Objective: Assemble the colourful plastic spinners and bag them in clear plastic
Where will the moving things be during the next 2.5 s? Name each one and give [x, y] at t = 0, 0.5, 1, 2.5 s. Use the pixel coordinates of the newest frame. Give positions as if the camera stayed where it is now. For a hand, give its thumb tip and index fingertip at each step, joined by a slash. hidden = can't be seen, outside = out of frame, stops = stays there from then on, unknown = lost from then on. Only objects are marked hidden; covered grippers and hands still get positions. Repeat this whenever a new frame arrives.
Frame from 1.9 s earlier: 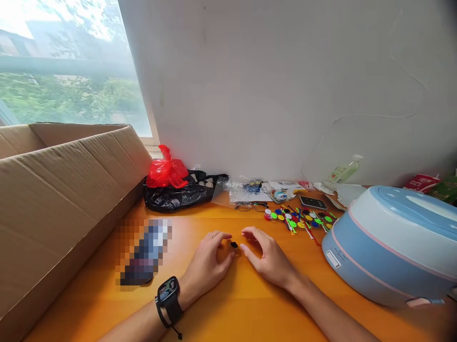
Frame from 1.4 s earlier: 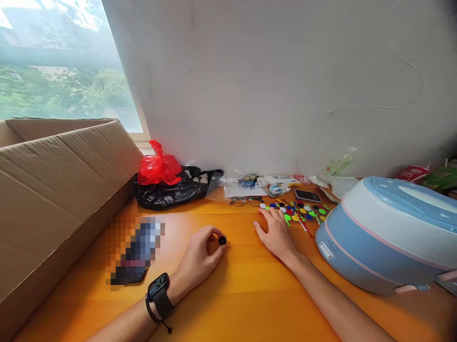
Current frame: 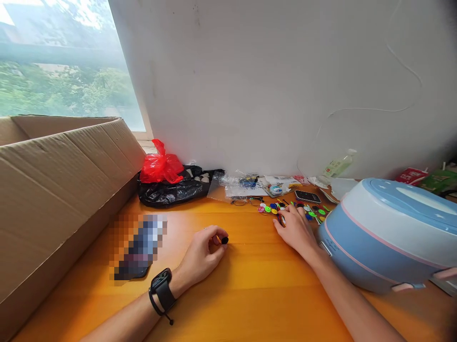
right hand: [277, 218]/[278, 219] [283, 221]/[282, 221] [287, 220]/[283, 213] [287, 224]/[284, 226]

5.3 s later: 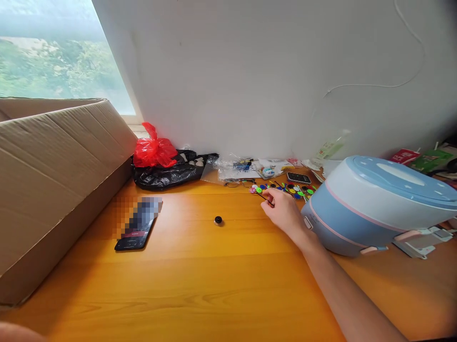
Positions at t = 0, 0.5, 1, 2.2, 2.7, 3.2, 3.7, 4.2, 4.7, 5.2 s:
black plastic disc: [218, 220] [218, 220] [218, 220] [221, 220] [220, 219] [220, 221] [219, 223] [209, 208] [193, 209] [195, 209]
black plastic stick: [266, 199] [261, 200] [249, 198] [216, 222] [217, 221] [217, 221] [215, 222] [211, 209] [195, 204] [194, 208]
red plastic disc: [253, 191] [253, 191] [253, 191] [253, 191] [253, 191] [253, 191] [253, 191] [253, 191] [253, 191] [242, 205]
right hand: [267, 202]/[263, 199] [265, 202]/[261, 199] [254, 200]/[250, 199] [227, 222]/[224, 220] [228, 223]/[224, 222] [227, 224]/[226, 228] [227, 224]/[226, 229] [229, 222]/[225, 214] [250, 203]/[247, 197] [247, 204]/[246, 194]

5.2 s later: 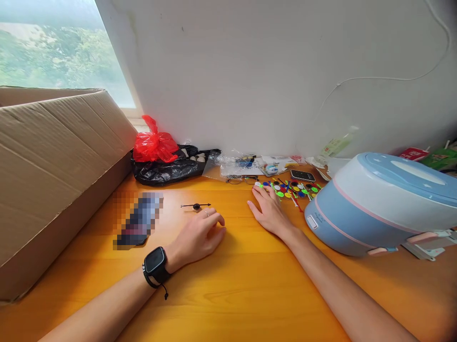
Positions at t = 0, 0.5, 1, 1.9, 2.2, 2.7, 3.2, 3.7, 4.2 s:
red plastic disc: [242, 204] [229, 221] [224, 222] stops
red plastic stick: hidden hidden hidden hidden hidden [277, 192] [229, 211] [226, 219] [226, 223]
left hand: [220, 226]/[220, 229] [225, 228]/[229, 222] [223, 229]/[231, 225] [222, 230]/[230, 226] [222, 230]/[230, 228] [223, 225]/[227, 227] [218, 218]/[221, 209] [219, 221]/[222, 226] [219, 225]/[221, 229]
right hand: [250, 201]/[248, 191] [229, 218]/[227, 218] [258, 201]/[258, 207] [267, 198]/[267, 203] [268, 197]/[268, 201] [273, 188]/[268, 186] [237, 208]/[237, 210] [230, 218]/[230, 221] [230, 223]/[230, 228]

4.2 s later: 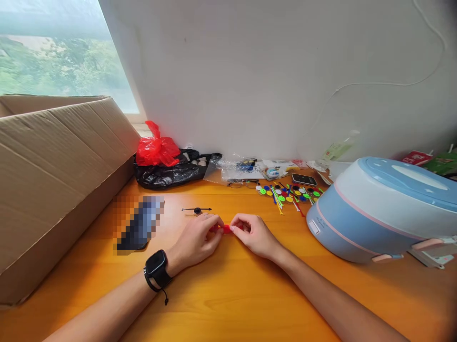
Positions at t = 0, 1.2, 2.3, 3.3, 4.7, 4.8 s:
black plastic stick: [196, 209] [196, 209] [196, 209] [208, 206] hidden hidden
red plastic disc: [226, 229] hidden [212, 217] [213, 215] hidden hidden
red plastic stick: [226, 227] hidden [216, 212] [213, 214] [202, 198] [201, 197]
left hand: [219, 230]/[222, 234] [225, 231]/[226, 239] [206, 211]/[208, 206] [204, 207]/[199, 199] [204, 212]/[209, 206] [206, 213]/[209, 201]
right hand: [230, 227]/[231, 233] [230, 225]/[232, 230] [232, 219]/[230, 222] [222, 241]/[214, 220] [234, 225]/[229, 215] [242, 215]/[239, 207]

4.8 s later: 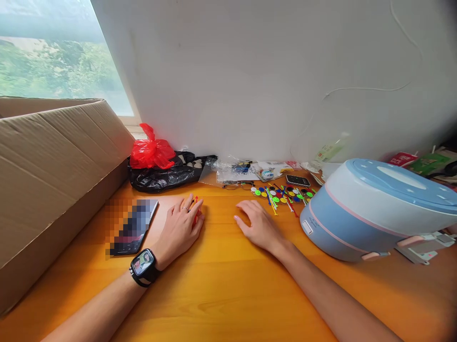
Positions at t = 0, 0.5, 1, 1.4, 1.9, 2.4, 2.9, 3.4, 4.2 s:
green plastic disc: [258, 193] [257, 192] [246, 196] [227, 216] [225, 219] stops
green plastic stick: hidden hidden hidden hidden hidden hidden [265, 182] [231, 213] [228, 210]
left hand: [201, 215]/[204, 203] [221, 244]/[234, 234] [223, 246]/[235, 232] [221, 245]/[231, 223] [223, 246]/[237, 226] [223, 245]/[237, 225] [222, 245]/[236, 225] [223, 244]/[230, 231] [217, 227]/[223, 213]
right hand: [237, 216]/[234, 209] [251, 204]/[252, 194] [241, 211]/[239, 199] [231, 230]/[224, 219] [266, 202]/[267, 203] [278, 205]/[278, 208] [272, 194]/[273, 197] [240, 215]/[244, 219] [236, 214]/[234, 217]

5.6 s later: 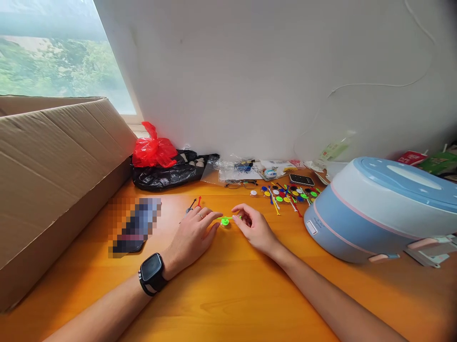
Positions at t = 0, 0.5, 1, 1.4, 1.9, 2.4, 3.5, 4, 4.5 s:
green plastic disc: [224, 221] [224, 221] [224, 221] [224, 222] [225, 222] [224, 218] [209, 209] [207, 209] [204, 210]
green plastic stick: [226, 218] [226, 220] [229, 221] [230, 221] [230, 222] [225, 217] [216, 209] [209, 203] [206, 206]
left hand: [216, 222]/[222, 217] [218, 227]/[224, 222] [221, 232]/[234, 224] [219, 232]/[231, 226] [219, 230]/[228, 219] [219, 230]/[228, 222] [213, 224]/[217, 216] [214, 225]/[217, 208] [213, 224]/[218, 212]
right hand: [232, 216]/[232, 216] [231, 218]/[231, 222] [233, 218]/[233, 225] [233, 217]/[232, 225] [231, 222]/[232, 226] [228, 227]/[225, 232] [245, 211]/[243, 206] [247, 206]/[246, 198] [237, 224]/[235, 226]

